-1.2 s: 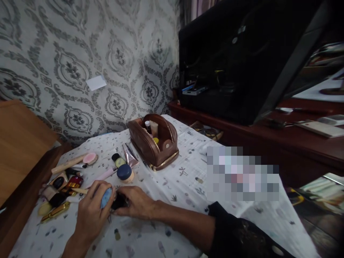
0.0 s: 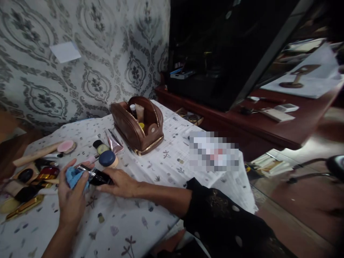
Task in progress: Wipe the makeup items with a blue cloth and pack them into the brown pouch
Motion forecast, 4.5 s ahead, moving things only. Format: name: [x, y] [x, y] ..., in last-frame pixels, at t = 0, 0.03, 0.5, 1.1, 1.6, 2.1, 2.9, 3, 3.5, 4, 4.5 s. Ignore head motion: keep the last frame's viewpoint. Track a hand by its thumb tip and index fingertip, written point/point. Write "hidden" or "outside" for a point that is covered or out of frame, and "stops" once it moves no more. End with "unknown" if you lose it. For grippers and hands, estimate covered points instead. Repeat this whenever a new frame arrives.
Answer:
blue cloth: [75, 178] [77, 177] [79, 180] [98, 167] [99, 169] [94, 170] [97, 168] [97, 168] [97, 170] [90, 167] [87, 152]
black bottle with silver cap: [95, 176] [97, 175] [95, 179] [110, 161] [112, 163] [107, 164] [112, 163] [113, 163] [110, 164] [109, 171] [115, 156]
left hand: [86, 169]/[77, 160] [86, 169]/[78, 160] [94, 169]/[92, 162] [101, 153]/[106, 153] [99, 156]/[105, 155] [94, 156]/[99, 152] [106, 159]/[103, 152] [106, 159]/[103, 152] [103, 158]/[103, 153] [91, 152]/[95, 154] [105, 150]/[102, 147]
right hand: [94, 190]/[101, 183] [94, 189]/[101, 183] [94, 179]/[95, 188] [119, 167]/[118, 167] [112, 174]/[118, 168] [113, 168]/[116, 177] [113, 177]/[121, 171] [113, 177]/[120, 168] [117, 165]/[119, 169] [119, 165]/[121, 184] [123, 148]/[124, 169]

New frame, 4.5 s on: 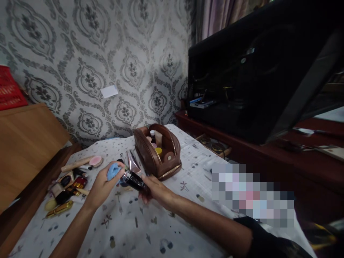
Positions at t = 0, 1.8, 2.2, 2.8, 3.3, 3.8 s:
blue cloth: [113, 172] [137, 115] [148, 121] [158, 130] [156, 129] [135, 127]
black bottle with silver cap: [133, 180] [146, 124] [153, 131] hidden hidden [154, 135]
left hand: [126, 173]/[123, 170] [143, 116]/[140, 111] [151, 124]/[150, 120] [156, 131]/[160, 131] [154, 132]/[156, 132] [141, 128]/[140, 125]
right hand: [140, 174]/[139, 194] [159, 140]/[157, 133] [162, 141]/[159, 132] [164, 138]/[162, 134] [161, 137]/[158, 135] [162, 140]/[160, 137]

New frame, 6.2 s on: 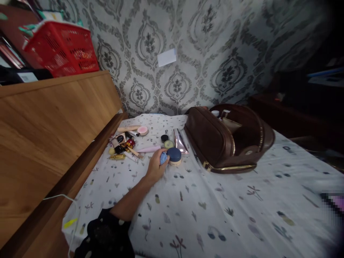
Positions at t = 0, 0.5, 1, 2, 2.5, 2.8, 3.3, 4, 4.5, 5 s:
blue cloth: [163, 158] [163, 158] [161, 156] [146, 130] [148, 133] [150, 134] [153, 137] [158, 164] [158, 167] [160, 171]
round pink compact: [142, 130] [142, 130] [142, 130] hidden hidden hidden hidden [157, 169] stops
left hand: [168, 156]/[168, 152] [168, 156]/[168, 152] [165, 153]/[166, 151] [147, 130]/[144, 127] [154, 132]/[151, 128] [157, 136]/[153, 135] [156, 137]/[153, 135] [163, 162]/[160, 161] [163, 167]/[162, 162] [165, 172]/[167, 164]

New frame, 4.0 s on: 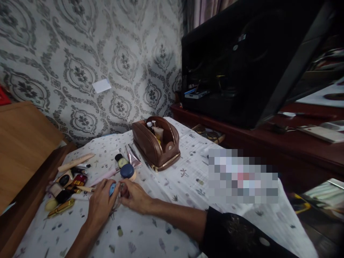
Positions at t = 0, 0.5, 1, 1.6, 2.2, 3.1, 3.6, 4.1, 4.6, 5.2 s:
blue cloth: [112, 189] [112, 192] [115, 196] [115, 190] [112, 192] [105, 190] [104, 191] [105, 190] [104, 188] [114, 196]
round pink compact: [118, 193] [118, 196] [122, 192] [123, 189] [117, 190] [111, 187] [112, 191] [111, 192] [111, 193] [119, 190]
left hand: [117, 185]/[116, 184] [118, 189]/[117, 184] [121, 194]/[121, 184] [119, 188]/[120, 183] [113, 189]/[118, 182] [104, 185]/[108, 180] [103, 184]/[108, 180] [104, 184]/[109, 181] [103, 182]/[109, 181] [122, 198]/[118, 182]
right hand: [120, 201]/[117, 187] [123, 197]/[119, 190] [127, 196]/[120, 189] [128, 192]/[121, 186] [130, 181]/[128, 179] [133, 179]/[132, 168] [136, 180]/[134, 171] [139, 180]/[136, 172] [130, 178]/[129, 164] [125, 184]/[125, 166]

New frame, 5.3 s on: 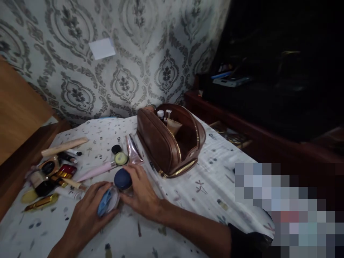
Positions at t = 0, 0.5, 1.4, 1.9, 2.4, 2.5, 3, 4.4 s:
blue cloth: [105, 202] [92, 204] [94, 219] [100, 213] [101, 216] [100, 216] [95, 203] [92, 205]
round pink compact: [112, 200] [105, 211] [109, 223] [109, 211] [112, 223] [112, 224] [110, 213] [108, 205]
left hand: [114, 206]/[112, 186] [99, 200]/[100, 186] [99, 217]/[99, 198] [95, 196]/[111, 188] [108, 218]/[112, 196] [109, 216]/[112, 194] [98, 204]/[105, 188] [98, 205]/[103, 192]
right hand: [120, 193]/[120, 169] [106, 228]/[107, 191] [111, 238]/[102, 196] [110, 227]/[103, 197] [111, 232]/[107, 206] [110, 234]/[107, 204] [112, 228]/[105, 190] [108, 226]/[108, 186]

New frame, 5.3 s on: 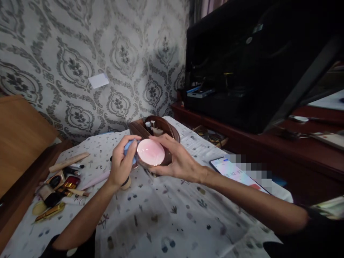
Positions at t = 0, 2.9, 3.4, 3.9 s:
blue cloth: [130, 150] [150, 153] [149, 154] [148, 156]
round pink compact: [150, 153] hidden hidden [162, 153]
left hand: [135, 140]/[139, 141] [152, 150]/[157, 146] [151, 151]/[157, 147] [150, 154]/[158, 145]

